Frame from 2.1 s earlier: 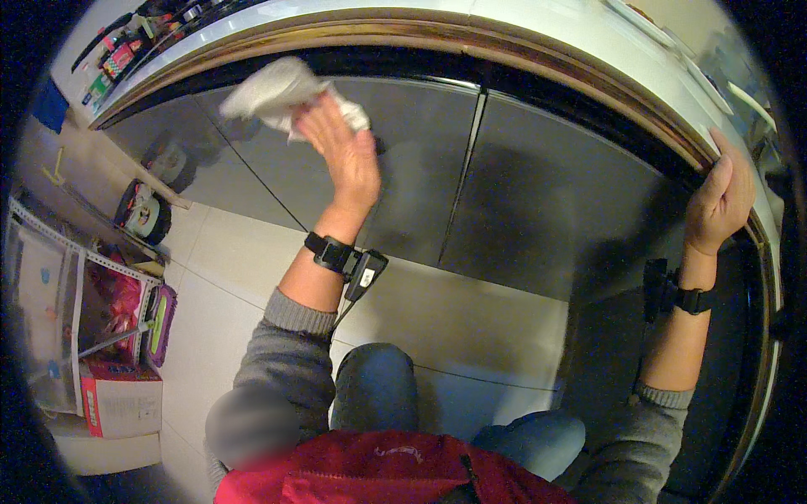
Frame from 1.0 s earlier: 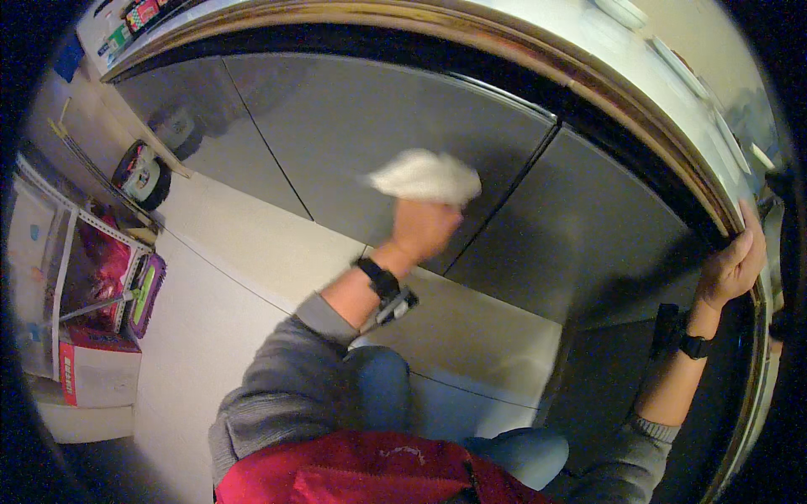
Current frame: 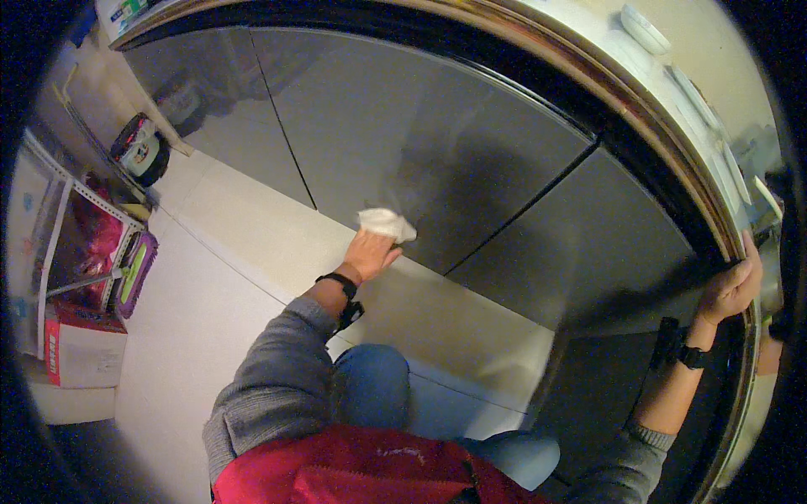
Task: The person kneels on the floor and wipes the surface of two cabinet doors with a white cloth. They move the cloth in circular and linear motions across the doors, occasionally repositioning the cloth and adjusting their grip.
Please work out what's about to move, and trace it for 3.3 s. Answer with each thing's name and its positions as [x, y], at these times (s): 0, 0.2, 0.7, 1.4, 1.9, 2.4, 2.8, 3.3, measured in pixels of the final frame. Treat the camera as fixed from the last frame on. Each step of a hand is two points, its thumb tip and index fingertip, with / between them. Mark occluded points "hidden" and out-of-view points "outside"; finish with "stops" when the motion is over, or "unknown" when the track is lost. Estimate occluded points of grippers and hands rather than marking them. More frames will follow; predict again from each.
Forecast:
white cloth: [386, 226] [411, 211] [381, 233] [394, 199] [380, 217] [337, 111] [264, 92] [215, 35]
left hand: [401, 246]/[400, 219] [418, 238]/[425, 212] [403, 251]/[399, 226] [409, 212]/[404, 191] [412, 219]/[384, 198] [389, 141]/[359, 104] [313, 112]/[282, 83] [265, 36]/[245, 22]
right hand: [749, 261]/[750, 232] [744, 268]/[745, 239] [749, 283]/[753, 257] [754, 287]/[756, 259] [756, 278]/[757, 252] [753, 274]/[756, 249] [761, 234]/[763, 204] [737, 213]/[729, 188]

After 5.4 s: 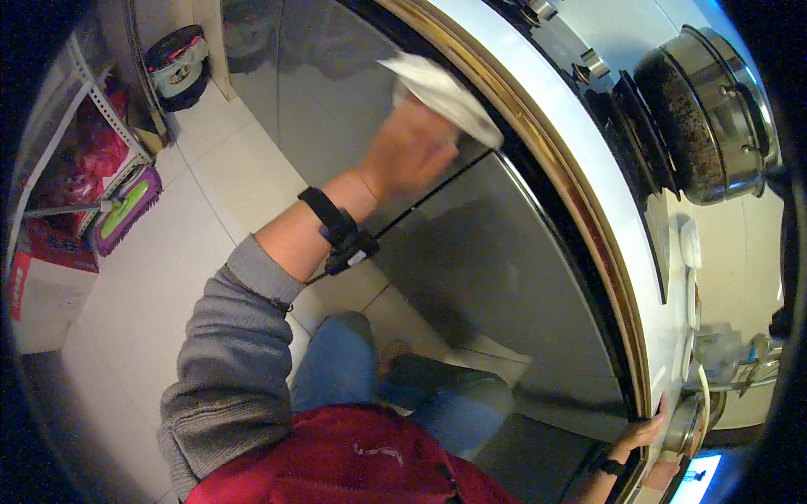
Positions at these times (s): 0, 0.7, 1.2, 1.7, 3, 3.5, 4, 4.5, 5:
white cloth: [441, 96] [406, 62] [378, 48] [391, 63] [384, 98] [377, 140] stops
left hand: [442, 128]/[444, 95] [424, 107]/[425, 79] [407, 86]/[402, 62] [414, 110]/[409, 72] [412, 168]/[409, 130] [402, 192]/[401, 153] [402, 186]/[401, 146] [396, 191]/[393, 164] [395, 153]/[396, 137]

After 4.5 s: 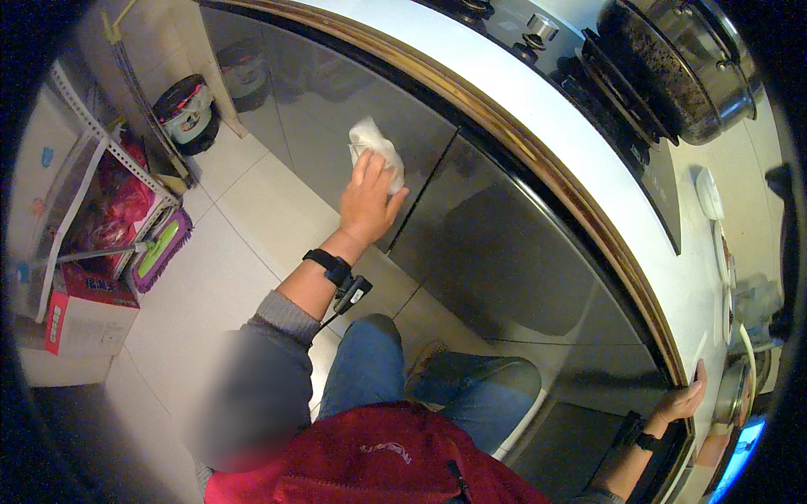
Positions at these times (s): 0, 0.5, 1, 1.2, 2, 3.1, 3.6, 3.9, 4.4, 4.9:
white cloth: [373, 149] [372, 148] [374, 147] [375, 147] [376, 198] [319, 206] [313, 105] [259, 61] [280, 65] [319, 79]
left hand: [399, 194]/[390, 170] [388, 159]/[385, 144] [387, 153]/[382, 142] [387, 154]/[381, 141] [381, 214]/[382, 203] [315, 203]/[314, 193] [341, 115]/[322, 87] [282, 61]/[268, 45] [308, 75]/[292, 55] [350, 99]/[332, 74]

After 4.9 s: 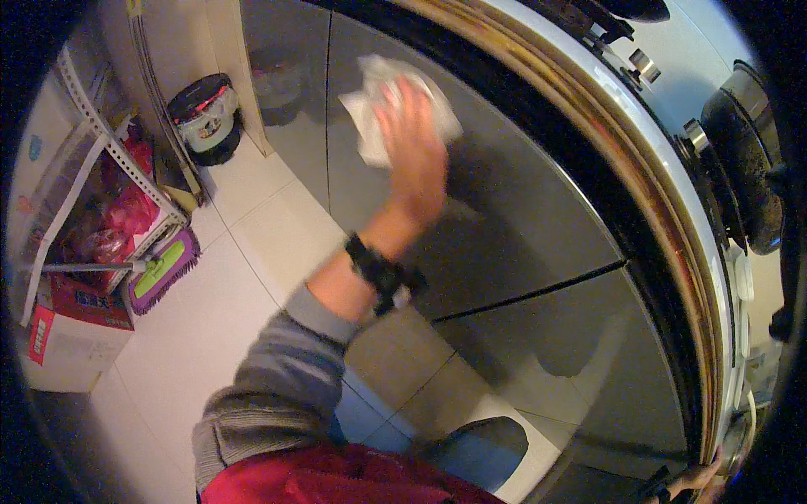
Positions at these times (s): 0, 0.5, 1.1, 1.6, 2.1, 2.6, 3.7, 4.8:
white cloth: [396, 111] [471, 190] [489, 139] [530, 239] [550, 258] [525, 279] [340, 222] [357, 188]
left hand: [433, 146]/[414, 107] [500, 244]/[485, 196] [528, 201]/[519, 146] [543, 313]/[544, 267] [548, 318]/[557, 284] [533, 329]/[541, 298] [345, 214]/[347, 207] [387, 193]/[364, 173]
right hand: [716, 458]/[725, 446] [717, 459]/[725, 444] [716, 462]/[723, 447] [713, 470]/[723, 447] [715, 459]/[723, 447] [715, 457]/[723, 447] [732, 423]/[738, 403] [720, 443]/[744, 416]

